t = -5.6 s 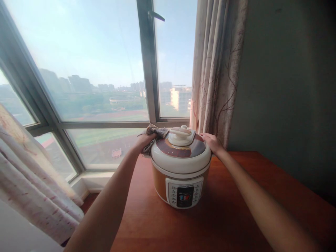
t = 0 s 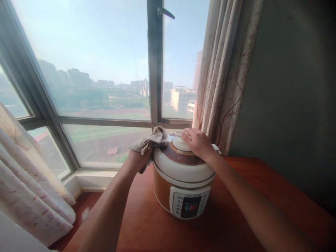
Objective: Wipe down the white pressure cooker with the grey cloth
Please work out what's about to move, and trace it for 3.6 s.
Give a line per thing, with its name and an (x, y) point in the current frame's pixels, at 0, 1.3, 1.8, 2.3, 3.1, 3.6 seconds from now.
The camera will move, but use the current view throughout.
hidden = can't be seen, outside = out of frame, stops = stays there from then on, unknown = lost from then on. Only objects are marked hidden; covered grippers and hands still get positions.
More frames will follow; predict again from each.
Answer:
grey cloth: (152, 143) hidden hidden (161, 153) (146, 182) (160, 179)

